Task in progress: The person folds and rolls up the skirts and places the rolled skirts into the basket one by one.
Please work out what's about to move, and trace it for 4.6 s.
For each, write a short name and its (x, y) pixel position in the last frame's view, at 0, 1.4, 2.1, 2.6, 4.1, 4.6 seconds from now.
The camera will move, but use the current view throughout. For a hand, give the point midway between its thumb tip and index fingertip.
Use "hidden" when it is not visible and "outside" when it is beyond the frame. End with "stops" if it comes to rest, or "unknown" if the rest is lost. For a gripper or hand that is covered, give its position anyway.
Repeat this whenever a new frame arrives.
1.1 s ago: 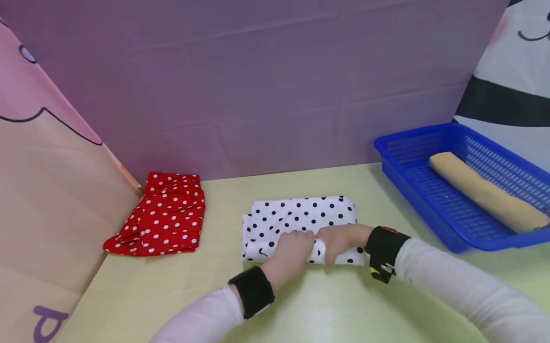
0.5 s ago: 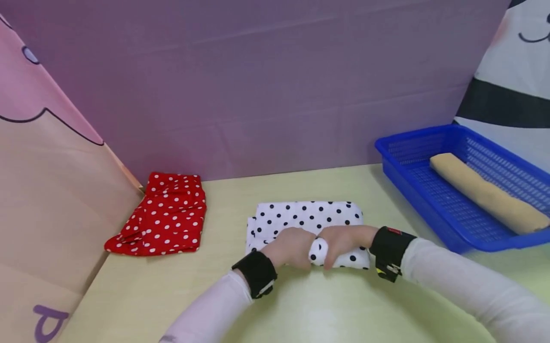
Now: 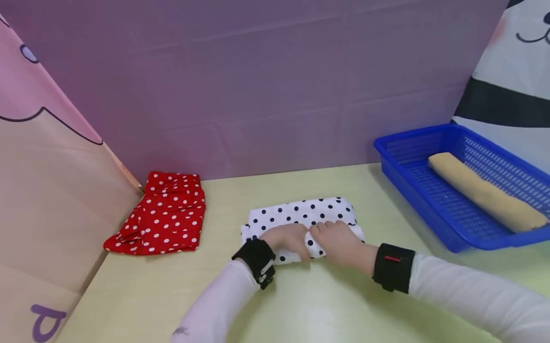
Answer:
white skirt with black polka dots: (302, 223) (309, 238) (308, 245) (313, 250) stops
right hand: (322, 241) (326, 260) (318, 243) (326, 257) stops

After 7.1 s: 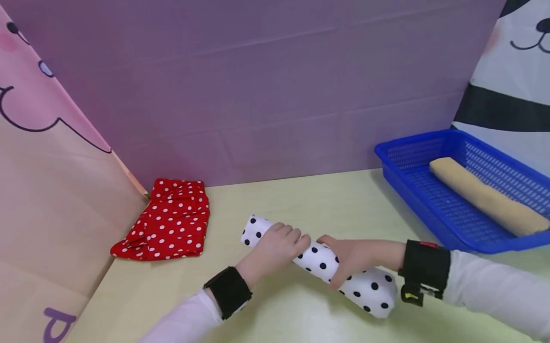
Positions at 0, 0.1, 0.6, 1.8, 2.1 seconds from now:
white skirt with black polka dots: (319, 262) (321, 261) (325, 271) (371, 176) hidden
left hand: (303, 243) (306, 239) (315, 240) (350, 222) unknown
right hand: (323, 266) (320, 258) (314, 257) (365, 162) unknown

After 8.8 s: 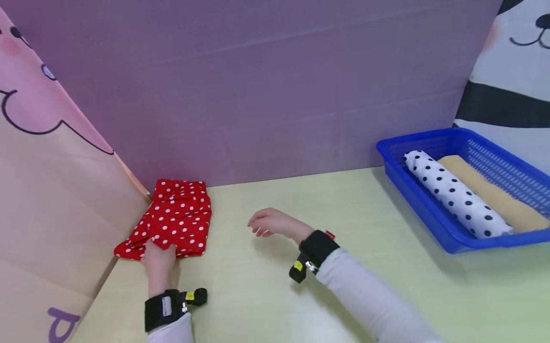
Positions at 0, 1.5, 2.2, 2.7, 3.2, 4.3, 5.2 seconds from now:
red skirt with white polka dots: (174, 221) (194, 222) (231, 225) (267, 229) (285, 234) (298, 235) (301, 244)
left hand: (165, 244) (201, 227) (198, 239) (230, 249) (245, 252) (228, 208) (230, 218)
right hand: (251, 227) (252, 226) (290, 231) (333, 236) (356, 230) (369, 183) (358, 212)

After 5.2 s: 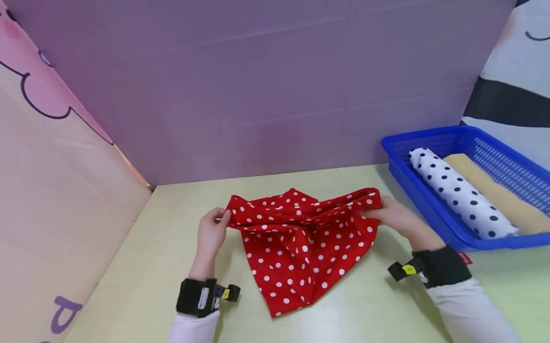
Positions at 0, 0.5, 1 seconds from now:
red skirt with white polka dots: (302, 241) (299, 221) hidden
left hand: (232, 213) (216, 188) unknown
right hand: (361, 210) (367, 172) unknown

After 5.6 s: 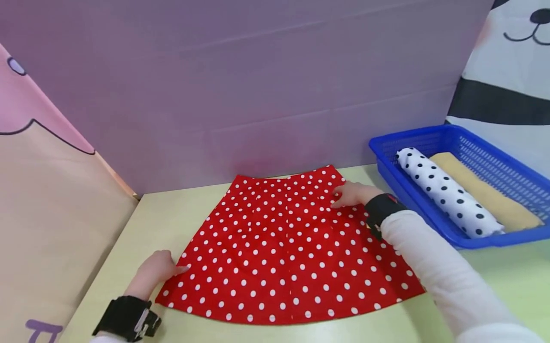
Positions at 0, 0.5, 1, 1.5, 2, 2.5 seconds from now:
red skirt with white polka dots: (289, 248) (288, 248) (304, 248) (305, 250) (323, 260) hidden
left hand: (181, 270) (191, 254) (250, 218) (284, 234) (303, 252) unknown
right hand: (333, 201) (333, 200) (331, 198) (278, 188) (274, 189) unknown

